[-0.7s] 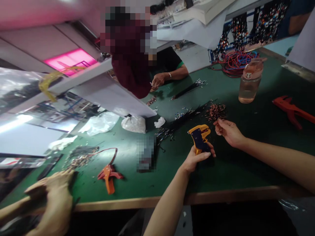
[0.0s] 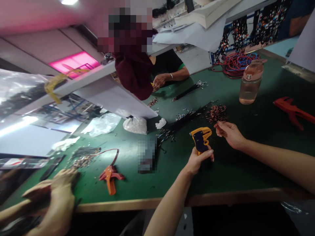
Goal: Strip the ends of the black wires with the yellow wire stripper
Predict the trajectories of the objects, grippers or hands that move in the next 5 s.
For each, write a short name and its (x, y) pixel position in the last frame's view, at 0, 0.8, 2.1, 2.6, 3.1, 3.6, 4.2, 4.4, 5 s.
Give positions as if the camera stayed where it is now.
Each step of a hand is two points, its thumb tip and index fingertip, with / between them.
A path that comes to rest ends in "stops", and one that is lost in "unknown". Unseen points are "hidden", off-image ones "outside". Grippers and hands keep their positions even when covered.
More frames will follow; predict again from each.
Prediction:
yellow and navy wire stripper: (200, 140) (192, 136) (195, 138) (194, 139) (195, 139) (191, 137) (197, 139) (197, 140) (199, 141)
thin black wire: (236, 119) (239, 119) (244, 158) (249, 162) (251, 162) (251, 160) (239, 123) (238, 122) (236, 123)
left hand: (214, 151)/(211, 153) (206, 146)/(205, 145) (210, 150)/(208, 143) (210, 147)/(207, 149) (210, 145)/(206, 153) (205, 143)/(202, 148) (210, 153)/(210, 147) (211, 154)/(210, 147) (212, 152)/(211, 154)
right hand: (218, 122)/(214, 128) (217, 122)/(214, 127) (210, 147)/(205, 145) (210, 146)/(205, 144) (209, 146)/(205, 146) (210, 144)/(206, 143) (215, 125)/(213, 130) stops

